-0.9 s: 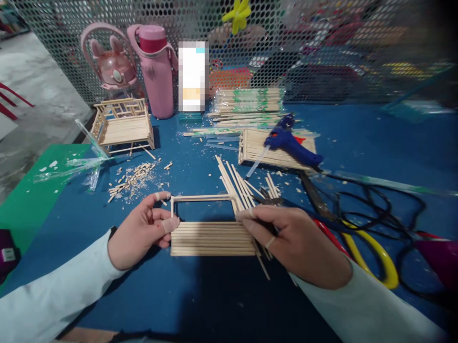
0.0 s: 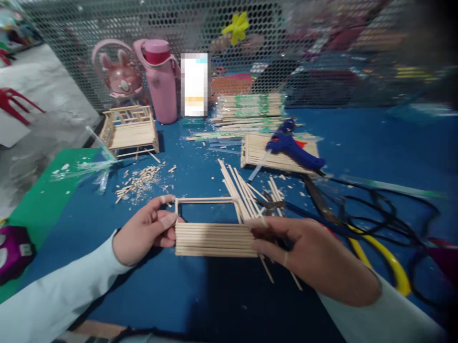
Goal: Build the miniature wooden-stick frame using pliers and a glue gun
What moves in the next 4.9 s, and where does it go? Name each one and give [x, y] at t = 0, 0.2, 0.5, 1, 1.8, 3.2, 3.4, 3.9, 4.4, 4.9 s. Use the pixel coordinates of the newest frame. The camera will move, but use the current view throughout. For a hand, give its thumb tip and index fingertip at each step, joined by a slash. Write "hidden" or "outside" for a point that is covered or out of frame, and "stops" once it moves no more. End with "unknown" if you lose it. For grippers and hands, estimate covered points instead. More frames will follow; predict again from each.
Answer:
left hand: [184, 215]/[176, 202] [183, 219]/[175, 200] [184, 219]/[173, 200] [177, 238]/[193, 245] [205, 257]/[210, 236] [185, 225]/[176, 200] [181, 220]/[175, 202] [177, 216]/[172, 200] [181, 214]/[173, 199] [187, 223]/[174, 198]
right hand: [250, 238]/[238, 229] [251, 237]/[239, 228] [256, 238]/[242, 233] [253, 241]/[249, 242] [233, 256]/[229, 218] [235, 218]/[242, 230] [244, 213]/[248, 223] [239, 220]/[245, 230] [238, 219]/[244, 229] [238, 224]/[238, 231]

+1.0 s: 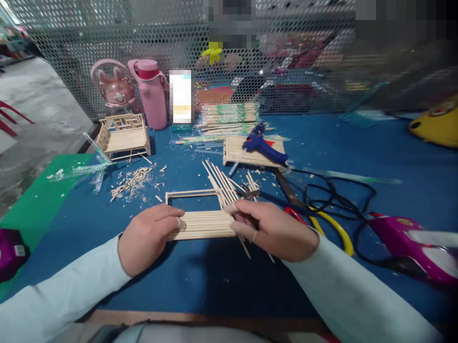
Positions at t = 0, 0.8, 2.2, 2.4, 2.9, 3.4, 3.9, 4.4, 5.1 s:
left hand: [170, 222]/[184, 229] [194, 238]/[198, 221] [176, 212]/[169, 193] [172, 208]/[168, 195] [169, 204]/[165, 193] [172, 203]/[166, 193] [178, 209]/[167, 193] [181, 209]/[167, 193] [150, 190]/[143, 169]
right hand: [233, 222]/[231, 223] [217, 236]/[214, 206] [219, 205]/[225, 214] [225, 200]/[229, 208] [221, 205]/[228, 214] [220, 205]/[227, 213] [221, 208]/[222, 216] [221, 225]/[213, 198] [206, 233]/[196, 210]

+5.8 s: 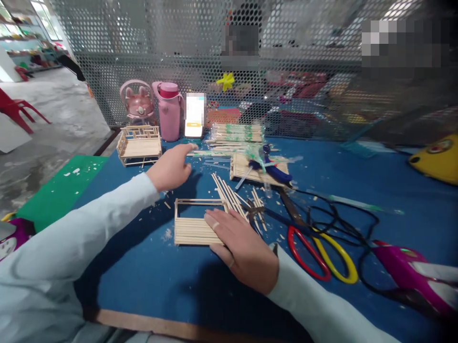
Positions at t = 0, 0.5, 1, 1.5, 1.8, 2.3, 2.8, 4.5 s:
wooden-stick frame with partial slats: [199, 224] [198, 223] [199, 223] [200, 224] [204, 223] [208, 225] stops
blue glue gun: [270, 168] [270, 168] [270, 168] [270, 168] [270, 168] [270, 168] [264, 162] [307, 207]
left hand: [191, 169]/[199, 152] [178, 210]/[174, 198] [183, 215]/[178, 202] [191, 229]/[191, 215] [204, 244]/[201, 239] [205, 246]/[201, 242] [204, 246]/[201, 244] [170, 207]/[174, 202]
right hand: [212, 242]/[203, 219] [211, 241]/[203, 220] [212, 242]/[202, 220] [210, 243]/[203, 221] [209, 245]/[203, 223] [288, 197]/[294, 214] [259, 169]/[262, 162] [301, 214]/[278, 204]

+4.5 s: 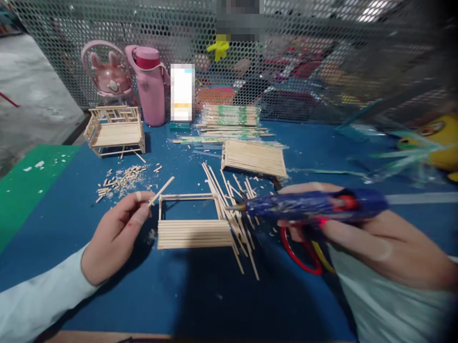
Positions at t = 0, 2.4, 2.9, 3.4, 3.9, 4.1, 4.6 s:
blue glue gun: [315, 206] hidden [281, 149] [278, 156] stops
thin wooden stick: [160, 191] [189, 256] [194, 233] [203, 217] [207, 218] [204, 218] [203, 218]
left hand: [149, 207]/[156, 200] [160, 264]/[173, 264] [160, 238]/[182, 230] [185, 216]/[190, 222] [182, 217]/[191, 223] [180, 215]/[188, 227] [180, 214]/[195, 218]

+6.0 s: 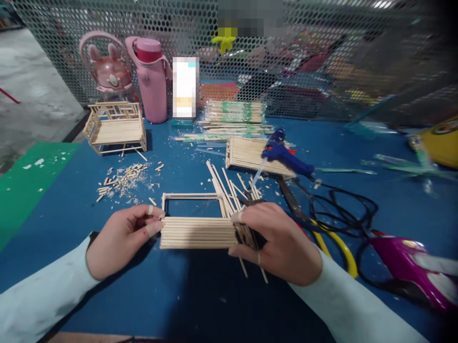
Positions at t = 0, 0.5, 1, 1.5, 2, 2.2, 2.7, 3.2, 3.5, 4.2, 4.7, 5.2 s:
wooden-stick frame with partial slats: [198, 224] [197, 223] [197, 222] [197, 224] [194, 213] [195, 215] [194, 215] [197, 218] [198, 214] [200, 220] [217, 200] [217, 194]
left hand: [165, 222]/[164, 223] [166, 225]/[171, 213] [170, 229]/[172, 213] [171, 214]/[160, 193] [164, 214]/[148, 184] [166, 213]/[150, 186] [165, 210]/[152, 186] [167, 213]/[154, 189] [170, 218]/[156, 185] [163, 214]/[158, 185] [155, 202]/[148, 173] [182, 236]/[168, 233]
right hand: [226, 249]/[235, 230] [226, 237]/[218, 211] [225, 236]/[218, 211] [236, 216]/[235, 199] [233, 220]/[233, 206] [232, 214]/[227, 208] [239, 214]/[230, 221] [235, 221]/[227, 221] [226, 217]/[231, 226] [233, 216]/[230, 219] [248, 206]/[245, 209] [249, 203]/[240, 209]

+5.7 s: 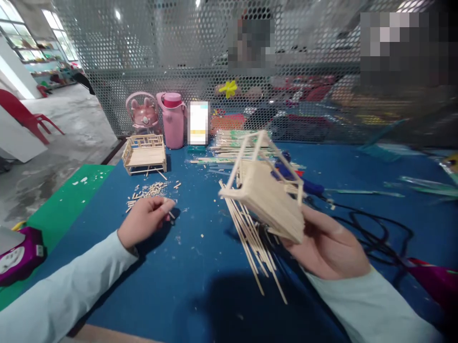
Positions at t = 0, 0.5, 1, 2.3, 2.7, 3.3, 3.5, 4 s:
wooden-stick frame with partial slats: [265, 189] [228, 221] [217, 228] [203, 232] [207, 243] stops
thin wooden stick: hidden hidden hidden [237, 214] [231, 216] [218, 234] [217, 234] [219, 239]
left hand: [179, 205]/[174, 221] [162, 200]/[163, 187] [187, 215]/[183, 215] [181, 219]/[174, 215] [187, 225]/[183, 217] [181, 219]/[183, 218] [183, 220]/[183, 219] [186, 223]/[179, 220]
right hand: [288, 201]/[279, 204] [254, 220]/[257, 227] [245, 227]/[250, 233] [253, 245]/[259, 255] [254, 236]/[259, 249] [247, 238]/[244, 246] [247, 239]/[242, 246] [251, 241]/[252, 253]

